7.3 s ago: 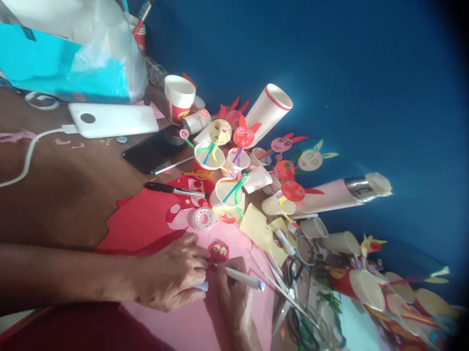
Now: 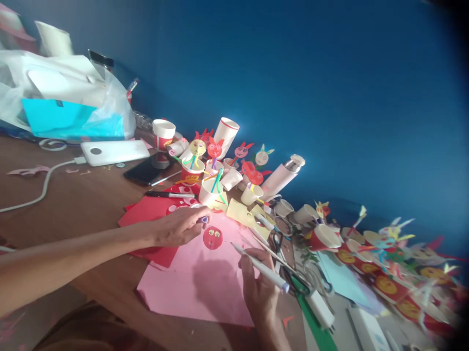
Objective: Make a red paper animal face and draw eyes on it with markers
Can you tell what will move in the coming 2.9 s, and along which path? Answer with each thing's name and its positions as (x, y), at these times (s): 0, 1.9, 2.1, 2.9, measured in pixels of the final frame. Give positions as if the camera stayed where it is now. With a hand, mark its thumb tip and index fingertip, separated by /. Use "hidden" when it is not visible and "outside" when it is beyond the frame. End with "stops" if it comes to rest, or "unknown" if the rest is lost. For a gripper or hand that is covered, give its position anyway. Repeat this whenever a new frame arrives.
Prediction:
white marker with lavender end: (262, 267) (240, 249) stops
left hand: (204, 224)/(204, 227) (201, 243)/(196, 253) (202, 243)/(207, 252) (200, 248)/(194, 255)
right hand: (248, 258)/(243, 257) (225, 242)/(223, 251) stops

